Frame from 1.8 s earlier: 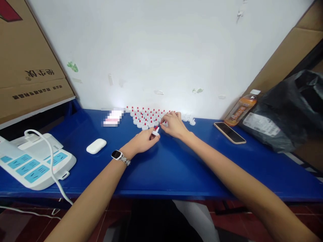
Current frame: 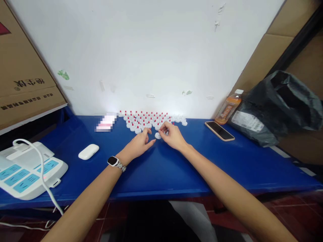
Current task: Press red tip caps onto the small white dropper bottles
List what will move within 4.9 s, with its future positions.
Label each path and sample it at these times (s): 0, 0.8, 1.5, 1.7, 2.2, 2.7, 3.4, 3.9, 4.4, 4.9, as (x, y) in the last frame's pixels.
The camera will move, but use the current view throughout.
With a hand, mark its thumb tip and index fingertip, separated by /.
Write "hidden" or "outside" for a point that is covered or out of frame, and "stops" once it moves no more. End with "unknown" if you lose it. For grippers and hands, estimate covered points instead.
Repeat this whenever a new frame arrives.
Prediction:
small white dropper bottle: hidden (189, 120) (161, 131) (148, 126) (142, 129) (146, 129) (152, 133) (157, 131) stops
red tip cap: hidden hidden hidden hidden (148, 131) (152, 126) (154, 127) (159, 125) (156, 129) (156, 129)
left hand: (156, 141)/(152, 136) (169, 142)/(160, 146) (166, 133)/(165, 128) (152, 128)/(150, 129) (146, 129)/(143, 133) (149, 131)/(147, 134) (155, 136)/(154, 137) (158, 137)/(156, 129) (155, 139)/(154, 142) (161, 142)/(160, 145)
right hand: (160, 132)/(160, 132) (184, 123)/(186, 117) (165, 126)/(165, 129) (159, 126)/(158, 129) (150, 133)/(149, 133) (152, 126)/(152, 128) (152, 125)/(157, 130) (160, 123)/(163, 126) (161, 131)/(161, 130) (175, 120)/(175, 116)

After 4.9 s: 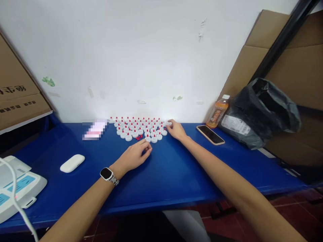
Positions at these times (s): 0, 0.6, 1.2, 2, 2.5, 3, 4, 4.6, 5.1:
small white dropper bottle: (168, 124) (159, 124) (129, 139) (138, 143) (139, 145) (140, 146) (140, 145) (138, 145) (139, 142)
left hand: (151, 149)/(150, 153) (147, 143)/(146, 137) (132, 141)/(132, 141) (141, 145)/(142, 144) (143, 147)/(144, 145) (144, 149)/(145, 149) (144, 145)/(146, 142) (143, 146)/(140, 139) (144, 148)/(139, 133)
right hand: (167, 126)/(167, 122) (161, 120)/(161, 121) (139, 142)/(139, 141) (138, 138)/(140, 140) (137, 140)/(139, 142) (138, 139)/(142, 140) (139, 138)/(141, 139) (141, 140)/(144, 145) (140, 136)/(144, 138)

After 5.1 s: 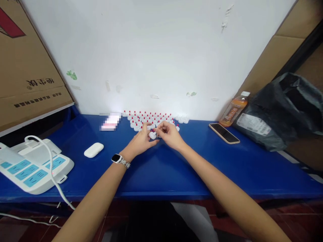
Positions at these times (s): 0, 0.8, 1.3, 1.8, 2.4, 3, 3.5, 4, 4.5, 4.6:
small white dropper bottle: (152, 135) (159, 132) hidden hidden hidden hidden hidden hidden hidden hidden
small white dropper bottle: hidden hidden (183, 117) (171, 117) (144, 130) (149, 133) (153, 134) stops
left hand: (158, 141)/(153, 126) (154, 139)/(153, 134) (169, 129)/(168, 129) (167, 126)/(165, 116) (147, 132)/(144, 135) (152, 136)/(149, 138) (155, 137)/(154, 138) stops
right hand: (155, 129)/(158, 131) (163, 131)/(164, 129) (183, 118)/(183, 115) (174, 114)/(174, 115) (154, 133)/(154, 130) (157, 129)/(156, 129) (155, 129)/(154, 131) (155, 129)/(156, 131) (150, 134)/(155, 142) (151, 133)/(153, 141)

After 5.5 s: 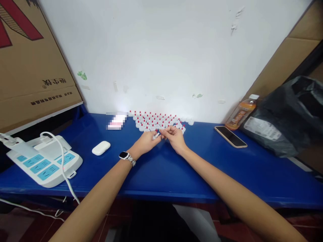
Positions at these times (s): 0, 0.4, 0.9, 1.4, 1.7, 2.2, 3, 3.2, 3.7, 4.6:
small white dropper bottle: (155, 136) (156, 137) (156, 137) (157, 137) (159, 137) (167, 136) hidden hidden hidden hidden
small white dropper bottle: hidden hidden hidden hidden hidden hidden (190, 120) (188, 121) (162, 131) (148, 132)
left hand: (163, 136)/(158, 141) (161, 140)/(160, 142) (161, 138)/(161, 140) (164, 140)/(162, 138) (156, 141)/(152, 139) (159, 142)/(153, 142) (182, 140)/(174, 143) (178, 137)/(172, 140) (164, 133)/(164, 130) (154, 134)/(150, 136)
right hand: (160, 130)/(164, 134) (159, 131)/(162, 134) (158, 132)/(160, 136) (159, 132)/(162, 134) (163, 135)/(162, 137) (168, 134)/(165, 133) (191, 122)/(191, 119) (192, 119)/(190, 120) (169, 129)/(166, 128) (154, 132)/(155, 133)

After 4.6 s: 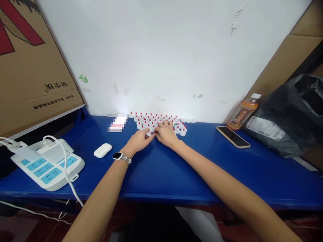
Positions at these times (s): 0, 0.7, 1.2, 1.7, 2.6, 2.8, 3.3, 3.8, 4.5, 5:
small white dropper bottle: (149, 134) (160, 135) (160, 135) (160, 133) (169, 140) stops
small white dropper bottle: hidden hidden hidden hidden hidden hidden (182, 116) (156, 131) (149, 135) (150, 136)
red tip cap: (155, 131) (162, 128) (161, 128) (162, 129) (170, 134) (170, 134) (170, 134) hidden hidden hidden
left hand: (155, 135)/(151, 137) (166, 138)/(163, 140) (165, 135)/(163, 136) (164, 134)/(160, 137) (157, 143)/(158, 141) (163, 139)/(165, 138) (167, 131)/(169, 131) (160, 135)/(159, 134) (153, 139)/(151, 138) (153, 139)/(152, 139)
right hand: (155, 133)/(156, 134) (163, 126)/(162, 127) (162, 126)/(162, 130) (163, 125)/(163, 132) (170, 132)/(171, 127) (186, 119)/(184, 120) (184, 115)/(182, 115) (160, 126)/(159, 128) (156, 133)/(157, 133) (156, 134)/(158, 133)

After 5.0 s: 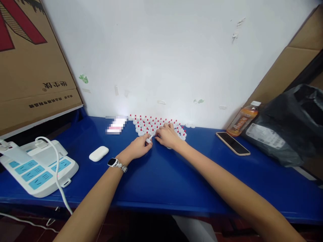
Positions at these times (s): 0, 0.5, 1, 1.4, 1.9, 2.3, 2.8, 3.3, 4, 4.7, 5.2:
small white dropper bottle: (149, 140) (151, 140) (157, 143) (158, 142) (161, 145) (164, 144) (168, 144) (168, 144) (168, 144) (168, 144) hidden
small white dropper bottle: hidden hidden hidden hidden hidden hidden (190, 124) (183, 121) (147, 135) (155, 140) (159, 144)
red tip cap: (156, 136) (163, 130) (160, 139) (161, 136) (165, 140) (167, 139) (176, 138) (176, 138) hidden hidden hidden
red tip cap: hidden hidden hidden hidden hidden hidden hidden hidden (155, 136) (160, 135) (162, 138)
left hand: (152, 144)/(151, 143) (154, 145)/(153, 145) (161, 148)/(160, 147) (166, 144)/(166, 142) (153, 147)/(156, 139) (156, 145)/(157, 143) (176, 133)/(175, 134) (176, 132)/(175, 130) (151, 137)/(148, 140) (159, 142)/(157, 144) (163, 147)/(160, 148)
right hand: (156, 138)/(157, 137) (163, 130)/(163, 132) (160, 138)/(161, 139) (161, 134)/(163, 140) (164, 142)/(166, 142) (166, 142)/(166, 139) (192, 125)/(191, 123) (186, 120)/(185, 120) (155, 136)/(157, 135) (160, 133)/(161, 135) (161, 139)/(162, 139)

